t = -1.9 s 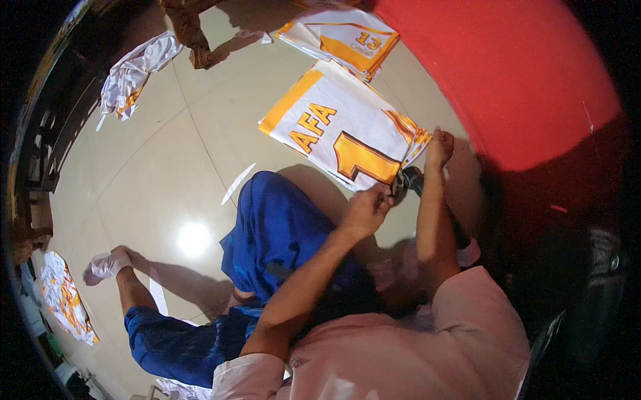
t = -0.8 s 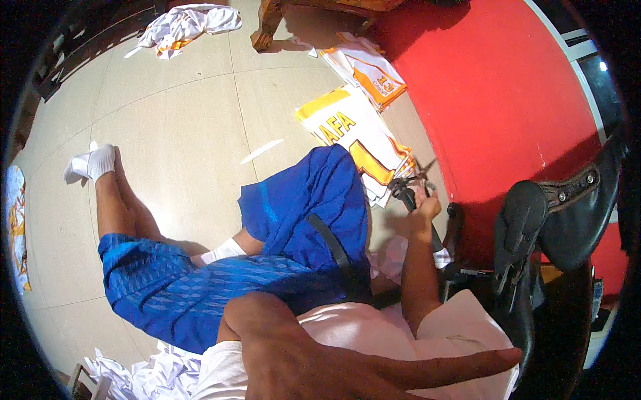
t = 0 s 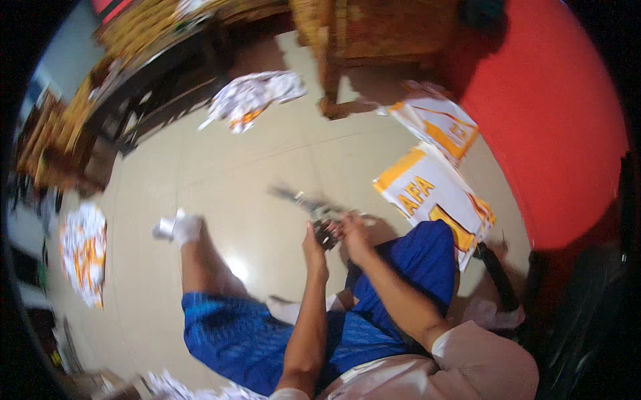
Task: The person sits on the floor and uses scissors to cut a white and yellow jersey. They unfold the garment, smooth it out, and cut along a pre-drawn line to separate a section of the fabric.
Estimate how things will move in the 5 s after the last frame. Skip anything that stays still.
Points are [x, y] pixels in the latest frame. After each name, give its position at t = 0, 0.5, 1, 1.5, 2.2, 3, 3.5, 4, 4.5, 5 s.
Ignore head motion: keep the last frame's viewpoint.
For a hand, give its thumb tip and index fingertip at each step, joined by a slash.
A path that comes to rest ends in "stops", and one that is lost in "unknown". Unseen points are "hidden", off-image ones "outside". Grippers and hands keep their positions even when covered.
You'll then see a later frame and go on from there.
large black-handled scissors: [316, 215] [282, 201] [273, 193] [292, 186] stops
stack of white and yellow fabric panels numbered 13: [437, 124] [437, 124] [427, 123] [432, 116] [434, 145] [426, 141] [452, 118] [445, 151] [400, 161] [357, 250]
left hand: [306, 223]/[322, 220] [298, 210]/[283, 214] [287, 210]/[268, 206] [383, 137]/[384, 142] [420, 136]/[419, 138] [416, 135]/[412, 134] [437, 99]/[435, 96] [475, 109]/[470, 105] [468, 72]/[468, 80] [307, 257]/[301, 233]
right hand: [342, 213]/[340, 213] [428, 165]/[427, 163] [446, 147]/[452, 154] [458, 107]/[456, 108] [473, 157]/[477, 156] [451, 135]/[449, 135] [488, 106]/[484, 97] [460, 158]/[452, 150] [394, 187]/[387, 180] [363, 244]/[358, 242]

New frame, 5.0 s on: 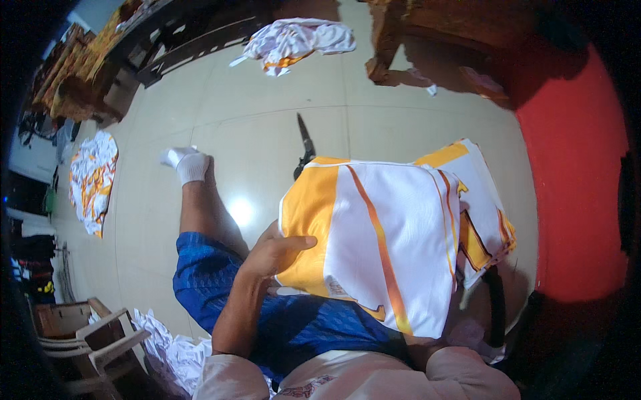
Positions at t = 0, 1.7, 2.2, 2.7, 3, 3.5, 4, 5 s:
stack of white and yellow fabric panels numbered 13: [371, 240] [258, 189] [259, 194] [259, 192] [259, 185] [251, 189] [257, 186] [249, 193]
left hand: [312, 241]/[314, 209] [236, 240]/[228, 238] [314, 203]/[310, 196] [313, 195]/[302, 189] [263, 184]/[266, 180] [280, 196]/[273, 190] [265, 185]/[266, 181] [279, 202]/[275, 189]
right hand: [378, 231]/[374, 225] [328, 197]/[334, 196] [357, 194]/[362, 191] [306, 193]/[312, 194] [323, 195]/[331, 198] [293, 186]/[295, 181] [311, 198]/[317, 198] [279, 195]/[278, 192]

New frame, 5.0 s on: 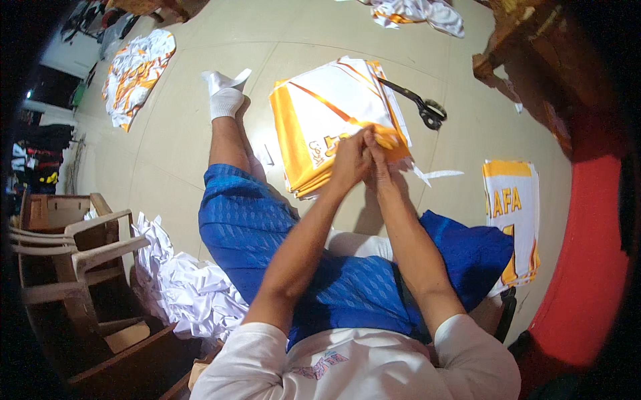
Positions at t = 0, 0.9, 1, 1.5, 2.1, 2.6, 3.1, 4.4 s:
stack of white and yellow fabric panels numbered 13: [335, 122] [310, 63] [320, 43] [384, 53] [343, 137] [343, 158] [323, 260] [357, 193]
left hand: [371, 142]/[369, 128] [248, 55]/[244, 56] [232, 17]/[235, 13] outside [290, 162]/[295, 158] [356, 197]/[355, 191] [356, 333]/[348, 321] [310, 216]/[305, 197]
right hand: [368, 136]/[359, 134] [366, 24]/[376, 19] outside outside [382, 181]/[386, 175] [408, 218]/[381, 223] [425, 269]/[377, 143] [436, 207]/[424, 174]

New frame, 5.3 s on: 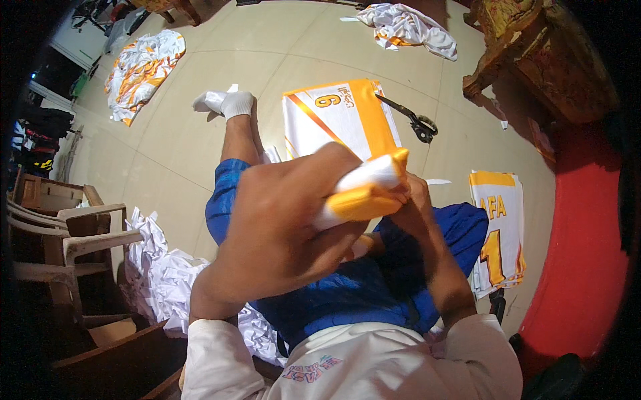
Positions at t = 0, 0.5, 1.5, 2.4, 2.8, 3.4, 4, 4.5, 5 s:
stack of white and yellow fabric panels numbered 13: [369, 190] [339, 149] [382, 130] [350, 316] [345, 303] [304, 278] [249, 213] [301, 186] [327, 155]
left hand: [379, 215]/[354, 192] [265, 139]/[255, 133] [388, 87]/[391, 50] outside [313, 391]/[343, 367] [311, 352]/[332, 326] [233, 236]/[211, 186] [155, 148]/[135, 104] [233, 171]/[236, 162]
right hand: [376, 196]/[380, 178] [473, 140]/[452, 125] [402, 158]/[379, 116] [394, 298]/[380, 286] [399, 309]/[392, 295] [339, 299]/[375, 217] [316, 237]/[347, 180] [409, 190]/[402, 154] [478, 145]/[468, 117]

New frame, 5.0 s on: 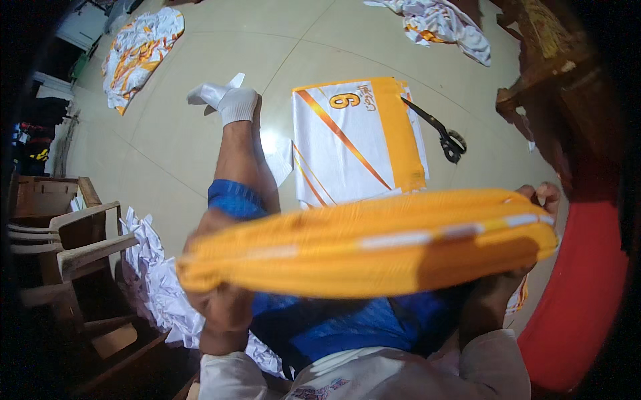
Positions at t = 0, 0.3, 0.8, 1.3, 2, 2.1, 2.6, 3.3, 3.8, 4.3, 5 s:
large black-handled scissors: [442, 132] [442, 132] [442, 132] [442, 132] [442, 132] [442, 132] [443, 132] [486, 134] stops
stack of white and yellow fabric panels numbered 13: [366, 243] [358, 142] [348, 135] [342, 139] [338, 133] [338, 132] [358, 145] [355, 144] [362, 146] [354, 146] [530, 211]
left hand: [232, 267]/[235, 231] [295, 96]/[296, 102] [321, 103]/[316, 93] [309, 106]/[304, 103] [319, 111]/[315, 106] [326, 112]/[319, 100] [315, 128]/[286, 119] [310, 167]/[291, 156] [324, 158]/[290, 135] [311, 140]/[317, 141] [519, 110]/[516, 107]
right hand: [535, 230]/[532, 187] [406, 95]/[408, 87] [344, 99]/[338, 68] [345, 107]/[336, 97] [340, 107]/[337, 89] [338, 104]/[335, 90] [441, 133]/[448, 117] [411, 146]/[422, 137] [424, 84]/[439, 87] [381, 150]/[391, 142] [561, 265]/[563, 252]

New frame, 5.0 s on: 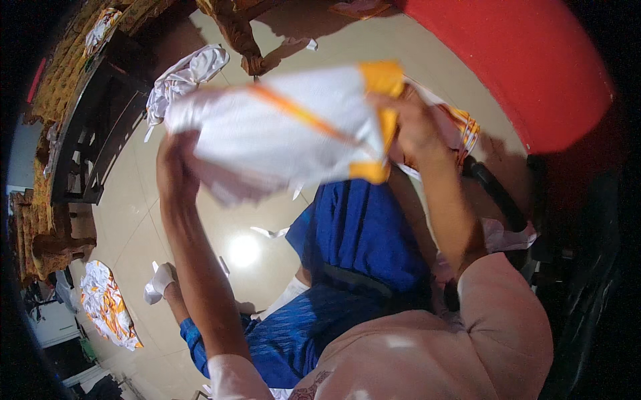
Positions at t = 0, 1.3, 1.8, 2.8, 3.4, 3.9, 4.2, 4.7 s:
large black-handled scissors: [263, 106] [263, 106] [263, 106] [263, 106] [259, 106] [312, 100] [292, 111] hidden
stack of white and yellow fabric panels numbered 13: [285, 130] [410, 126] [442, 70] [411, 125] [401, 117] stops
crumpled uncut white and yellow fabric: [182, 80] [182, 80] [182, 80] [182, 80] [182, 80] [180, 101] [175, 161] [209, 318]
left hand: [182, 131]/[189, 122] [388, 94]/[385, 99] [400, 19]/[393, 21] [356, 107]/[336, 101] [205, 166]/[194, 163] [197, 144]/[195, 146] [271, 265]/[277, 254] [142, 376]/[139, 364]
right hand: [371, 95]/[362, 84] [449, 129]/[448, 128] [507, 86]/[508, 81] [457, 152]/[460, 150] [260, 131]/[258, 120] [317, 124]/[316, 115] [252, 163]/[256, 166] [211, 93]/[209, 97]

